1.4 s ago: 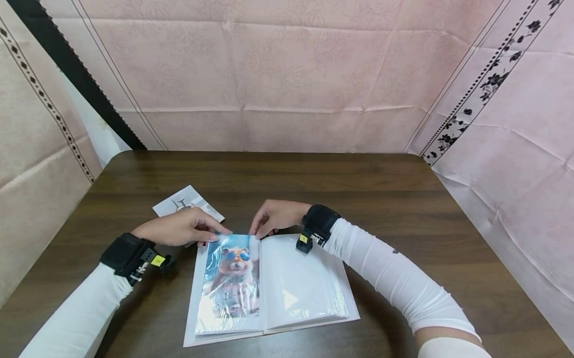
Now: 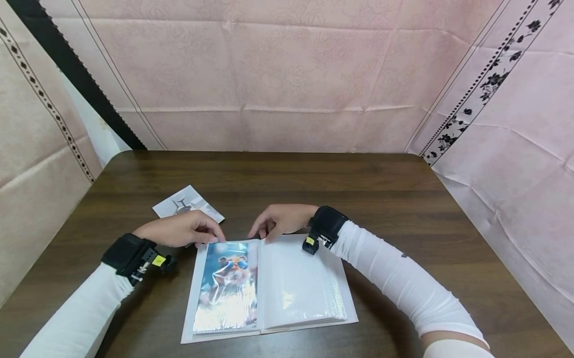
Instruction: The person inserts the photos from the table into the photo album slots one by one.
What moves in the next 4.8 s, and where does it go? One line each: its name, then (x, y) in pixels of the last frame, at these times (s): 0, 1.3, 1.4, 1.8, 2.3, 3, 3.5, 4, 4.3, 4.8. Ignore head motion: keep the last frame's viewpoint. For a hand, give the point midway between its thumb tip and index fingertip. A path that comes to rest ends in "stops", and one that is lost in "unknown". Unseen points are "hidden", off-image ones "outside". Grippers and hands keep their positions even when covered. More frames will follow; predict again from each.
pale gray photo with Gemini symbol: (188, 210) (188, 210) (191, 215) (191, 214) (191, 213) (197, 196) (210, 197) (228, 193) (235, 193) (250, 191)
left hand: (219, 243) (175, 203) (174, 203) (172, 205) (174, 201) (174, 182) (188, 182) (205, 184) (213, 179) (228, 176)
right hand: (255, 242) (280, 244) (282, 244) (288, 241) (288, 241) stops

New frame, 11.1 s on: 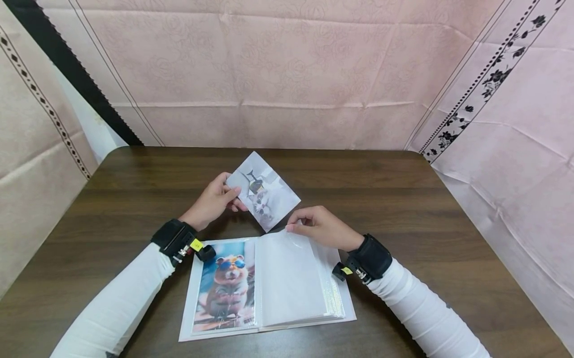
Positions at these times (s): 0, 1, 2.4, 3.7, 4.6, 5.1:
pale gray photo with Gemini symbol: (262, 192) (266, 201) (265, 201) (267, 203) (271, 204) (272, 207)
left hand: (238, 185) (242, 193) (240, 192) (247, 184) (251, 184) (253, 187)
right hand: (285, 232) (290, 229) (291, 217) (289, 216) (289, 215) (289, 211)

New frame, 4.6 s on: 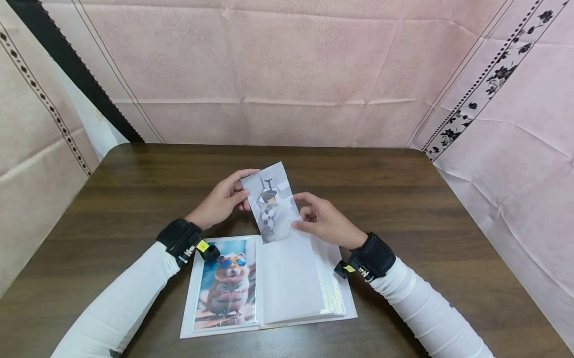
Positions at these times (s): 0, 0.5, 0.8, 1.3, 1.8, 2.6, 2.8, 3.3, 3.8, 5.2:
pale gray photo with Gemini symbol: (272, 202) (273, 205) (273, 207) (274, 210) (274, 213) (275, 217) (276, 218) (276, 221) (277, 221) (279, 227)
left hand: (252, 182) (254, 185) (253, 186) (255, 189) (255, 191) (255, 193) (255, 194) (257, 196) (260, 198) (263, 202)

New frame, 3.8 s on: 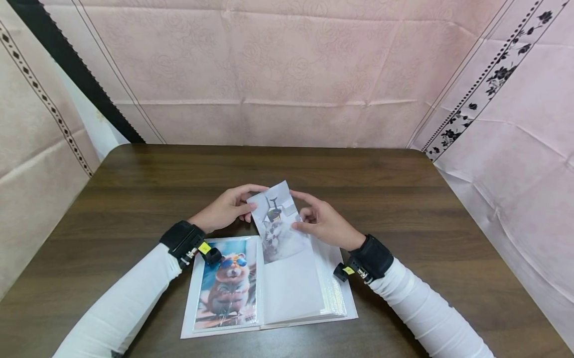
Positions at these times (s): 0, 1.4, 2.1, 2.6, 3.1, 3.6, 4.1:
pale gray photo with Gemini symbol: (277, 222) (279, 227) (280, 232) (281, 236) (282, 240) (283, 244) (283, 246)
left hand: (260, 198) (263, 202) (265, 205) (266, 208) stops

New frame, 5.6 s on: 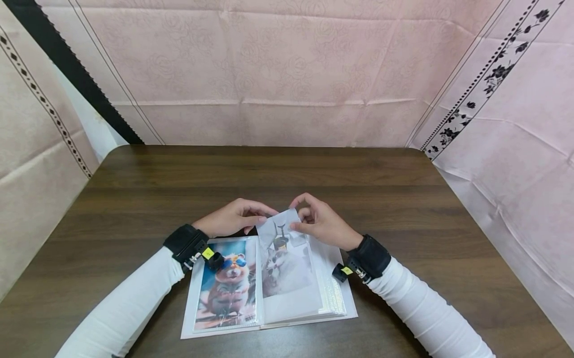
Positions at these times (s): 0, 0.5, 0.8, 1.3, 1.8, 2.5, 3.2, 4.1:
pale gray photo with Gemini symbol: (283, 253) (284, 255) (285, 259) (286, 265) (287, 272) (289, 274) stops
left hand: (269, 217) (269, 219) (269, 220) (268, 223) (269, 228) (273, 231) (255, 226) (226, 234)
right hand: (289, 218) (289, 219) (289, 221) (287, 224) (288, 226) (288, 225) (292, 225) (295, 238)

